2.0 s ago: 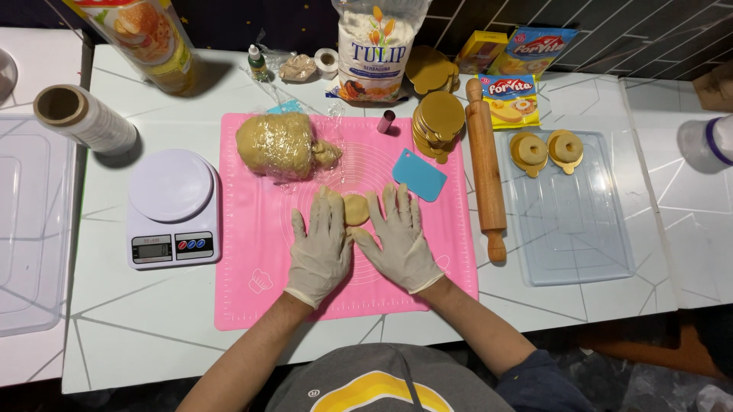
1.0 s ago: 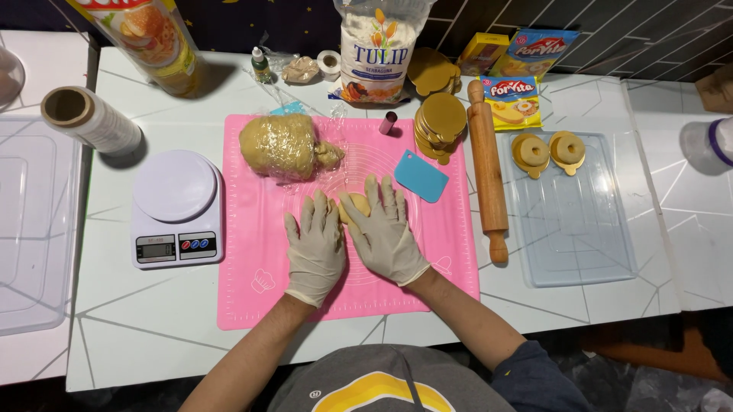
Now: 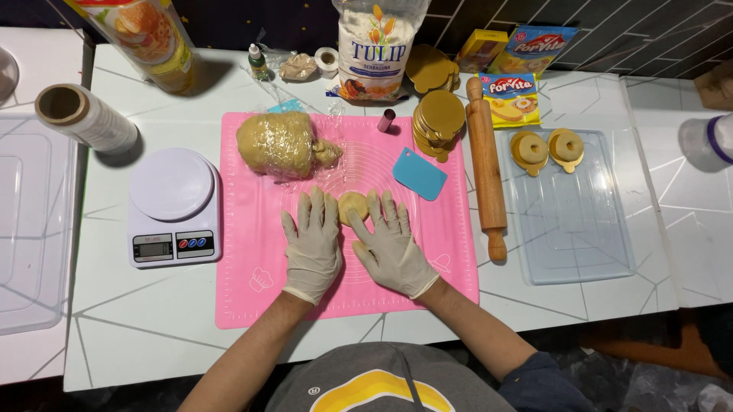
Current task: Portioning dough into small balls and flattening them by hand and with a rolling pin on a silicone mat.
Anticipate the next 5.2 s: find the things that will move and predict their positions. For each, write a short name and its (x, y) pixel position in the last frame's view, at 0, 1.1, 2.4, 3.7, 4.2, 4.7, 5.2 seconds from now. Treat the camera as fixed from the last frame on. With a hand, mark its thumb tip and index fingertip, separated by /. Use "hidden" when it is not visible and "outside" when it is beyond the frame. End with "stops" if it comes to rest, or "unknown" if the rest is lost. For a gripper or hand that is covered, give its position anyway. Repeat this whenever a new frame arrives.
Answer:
left hand: (330, 235)/(331, 196) (367, 245)/(359, 206) (331, 225)/(333, 212) (329, 233)/(330, 194) (343, 234)/(345, 195) (357, 238)/(356, 204) (379, 241)/(360, 193)
right hand: (354, 243)/(346, 212) (360, 227)/(363, 191) (345, 228)/(341, 196) (347, 246)/(343, 215) (355, 245)/(355, 211) (357, 239)/(363, 201) (380, 223)/(384, 190)

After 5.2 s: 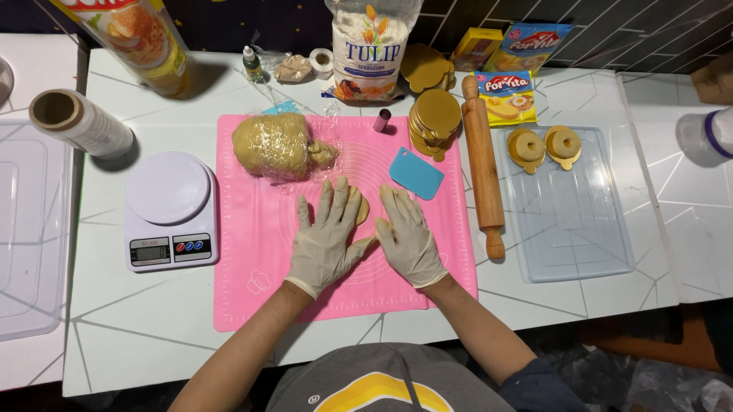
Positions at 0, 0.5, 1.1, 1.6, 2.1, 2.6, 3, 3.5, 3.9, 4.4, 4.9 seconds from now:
left hand: (376, 240)/(357, 193) (385, 242)/(363, 193) (314, 193)/(320, 175) (304, 190)/(313, 179) (306, 193)/(314, 180) (305, 192)/(312, 179) (306, 193)/(315, 180) (312, 193)/(323, 182) (334, 201)/(340, 190) (352, 227)/(345, 187) (345, 215)/(342, 181)
right hand: (377, 223)/(381, 190) (377, 222)/(377, 191) (354, 227)/(356, 192) (339, 224)/(343, 186) (333, 231)/(334, 194) (332, 244)/(329, 208) (342, 249)/(339, 214) (345, 251)/(348, 214) (346, 243)/(352, 206) (347, 242)/(363, 202) (346, 239)/(367, 195)

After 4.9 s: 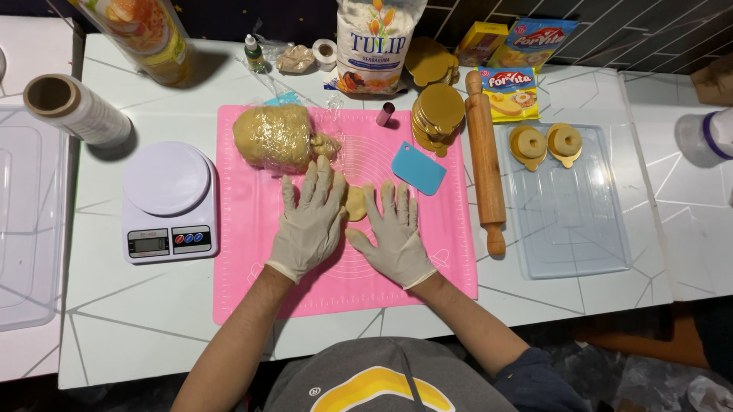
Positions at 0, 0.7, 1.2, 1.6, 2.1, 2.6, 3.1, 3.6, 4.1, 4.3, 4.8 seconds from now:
left hand: (347, 210)/(345, 175) (352, 201)/(344, 168) (320, 191)/(317, 165) (316, 189)/(312, 163) (317, 190)/(313, 164) (320, 190)/(316, 165) (328, 193)/(328, 172) (357, 222)/(354, 185) (351, 233)/(351, 187) (354, 233)/(349, 186) (373, 243)/(367, 198)
right hand: (347, 233)/(369, 189) (348, 233)/(359, 183) (339, 227)/(348, 181) (333, 231)/(341, 186) (328, 240)/(332, 192) (335, 251)/(340, 207) (344, 245)/(351, 204) (349, 240)/(360, 197) (348, 238)/(362, 197) (355, 237)/(368, 195) (366, 220)/(373, 185)

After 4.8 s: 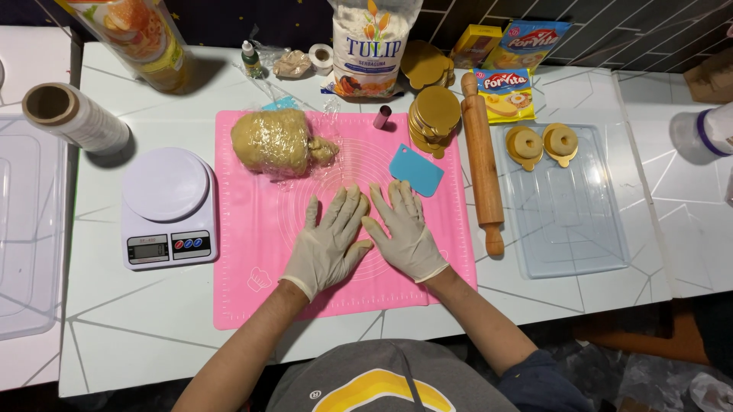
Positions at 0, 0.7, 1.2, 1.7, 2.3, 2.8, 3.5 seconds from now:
left hand: (372, 245)/(366, 200) (312, 213)/(316, 167) (313, 212)/(321, 169) (313, 211)/(320, 170) (320, 217)/(335, 188) (318, 215)/(329, 193) (340, 225)/(346, 189)
right hand: (365, 222)/(372, 187) (341, 248)/(339, 211) (340, 240)/(339, 203) (333, 223)/(332, 189) (341, 217)/(343, 182) (340, 217)/(341, 183) (353, 217)/(360, 179)

